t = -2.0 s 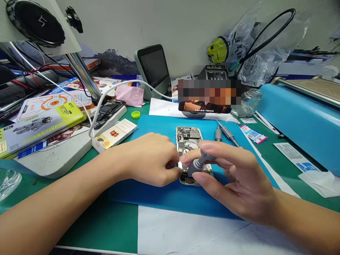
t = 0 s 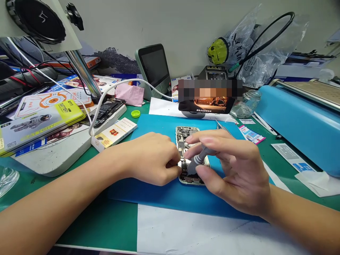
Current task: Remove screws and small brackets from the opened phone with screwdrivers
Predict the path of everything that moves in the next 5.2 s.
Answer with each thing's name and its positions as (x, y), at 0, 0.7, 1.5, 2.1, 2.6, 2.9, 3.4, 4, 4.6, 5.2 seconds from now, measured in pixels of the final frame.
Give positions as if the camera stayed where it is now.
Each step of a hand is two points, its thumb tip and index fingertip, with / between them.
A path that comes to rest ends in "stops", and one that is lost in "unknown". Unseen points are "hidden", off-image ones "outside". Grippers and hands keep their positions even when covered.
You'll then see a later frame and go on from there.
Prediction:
left hand: (175, 169)/(162, 170) (174, 170)/(161, 171) (176, 169)/(163, 170) (175, 169)/(164, 169) (175, 168)/(163, 170) (174, 169)/(162, 170) (185, 187)/(163, 175) stops
right hand: (198, 165)/(201, 146) (195, 167)/(198, 150) (200, 166)/(195, 145) (201, 169)/(197, 145) (201, 168)/(197, 143) (197, 167)/(196, 141) (194, 168)/(197, 143) (193, 168)/(198, 138) (195, 167)/(206, 139) (194, 165)/(203, 139)

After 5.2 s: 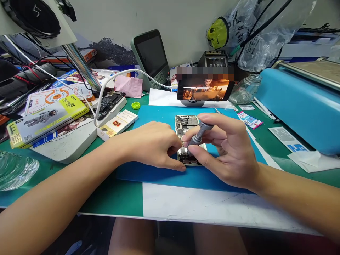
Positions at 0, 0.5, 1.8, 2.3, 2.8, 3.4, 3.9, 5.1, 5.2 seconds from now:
light gray precision screwdriver: (197, 138) (198, 139) (219, 131) (218, 130) (219, 130) (219, 130) (218, 130) (196, 143) (196, 143)
left hand: (184, 167)/(164, 158) (183, 167)/(164, 157) (188, 165)/(186, 162) (186, 155)/(187, 161) (188, 157)/(187, 164) (190, 158)/(191, 164) (189, 161)/(187, 163) (174, 153)/(166, 154) (174, 153)/(167, 154)
right hand: (191, 148)/(195, 120) (191, 149)/(196, 121) (204, 141)/(240, 108) (201, 140)/(234, 108) (203, 139)/(229, 110) (202, 138)/(227, 110) (202, 139)/(226, 110) (190, 152)/(193, 122) (190, 152)/(193, 124)

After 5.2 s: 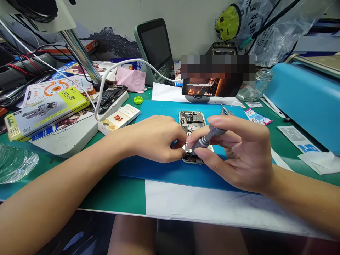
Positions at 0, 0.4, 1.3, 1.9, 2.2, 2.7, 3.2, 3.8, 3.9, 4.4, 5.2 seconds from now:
right hand: (197, 150)/(207, 118) (196, 150)/(203, 119) (219, 141)/(203, 125) (218, 137)/(204, 123) (206, 145)/(206, 123) (204, 151)/(203, 131) (203, 151)/(202, 133) (212, 153)/(257, 99) (222, 135)/(248, 97) (222, 117)/(208, 122) (233, 112)/(231, 113)

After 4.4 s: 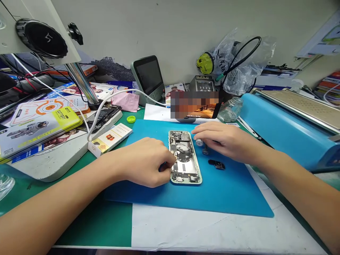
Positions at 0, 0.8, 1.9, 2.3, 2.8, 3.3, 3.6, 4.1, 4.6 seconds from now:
dark gray precision screwdriver: (202, 138) (202, 138) (216, 140) (224, 138) hidden (206, 158) (202, 161) (200, 158) (208, 153)
left hand: (166, 171)/(159, 172) (165, 172)/(159, 174) (166, 172)/(160, 174) (166, 171)/(159, 173) (165, 171)/(160, 173) (167, 171)/(160, 173) (167, 172)/(160, 173) (167, 170)/(161, 172) (175, 167)/(169, 169)
right hand: (204, 137)/(193, 141) (214, 132)/(213, 132) (210, 137)/(209, 132) (214, 125)/(206, 132) (196, 146)/(195, 135) (198, 164)/(193, 166) (194, 166)/(189, 168) (194, 163)/(189, 164) (199, 158)/(195, 159)

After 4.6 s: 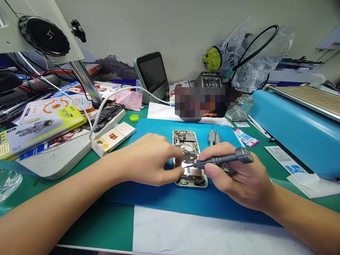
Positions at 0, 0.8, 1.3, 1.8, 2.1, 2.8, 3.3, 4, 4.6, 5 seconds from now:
dark gray precision screwdriver: (220, 159) (225, 155) (215, 146) (223, 147) (220, 148) (223, 134) (214, 145) (202, 158) (197, 157) (196, 161)
left hand: (179, 169)/(173, 171) (185, 164)/(184, 168) (190, 166)/(185, 172) (191, 168)/(186, 174) (194, 171)/(183, 177) (183, 156)/(169, 163) (174, 174)/(163, 173) (175, 180)/(163, 176) stops
right hand: (206, 161)/(201, 162) (208, 157)/(204, 155) (208, 152)/(216, 125) (206, 160)/(240, 125) (203, 163)/(232, 129) (211, 143)/(237, 108) (205, 153)/(224, 121) (196, 166)/(200, 138) (202, 163)/(197, 135) (198, 168)/(191, 143)

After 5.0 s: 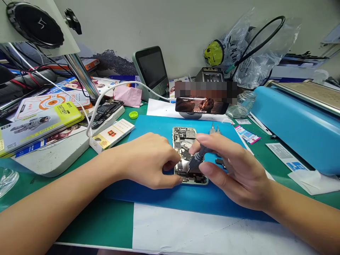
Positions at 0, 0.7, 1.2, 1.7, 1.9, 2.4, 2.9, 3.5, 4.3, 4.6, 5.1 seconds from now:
dark gray precision screwdriver: (198, 157) (198, 157) (198, 158) (198, 157) (198, 157) (198, 159) (198, 160) (198, 161) (197, 163) (198, 168) (223, 143)
left hand: (176, 177)/(165, 174) (176, 177)/(165, 174) (177, 177)/(166, 173) (178, 177)/(164, 173) (178, 177)/(166, 172) (177, 178)/(165, 173) (178, 178)/(166, 172) (178, 177)/(168, 173) (180, 178)/(173, 171) (180, 178)/(167, 174) (178, 178)/(166, 174)
right hand: (199, 164)/(194, 139) (201, 162)/(197, 142) (204, 159)/(196, 144) (205, 155)/(193, 140) (200, 158)/(194, 143) (201, 160)/(194, 147) (200, 165)/(191, 148) (199, 165)/(194, 148) (200, 170)/(191, 157) (201, 175)/(190, 161) (217, 148)/(233, 115)

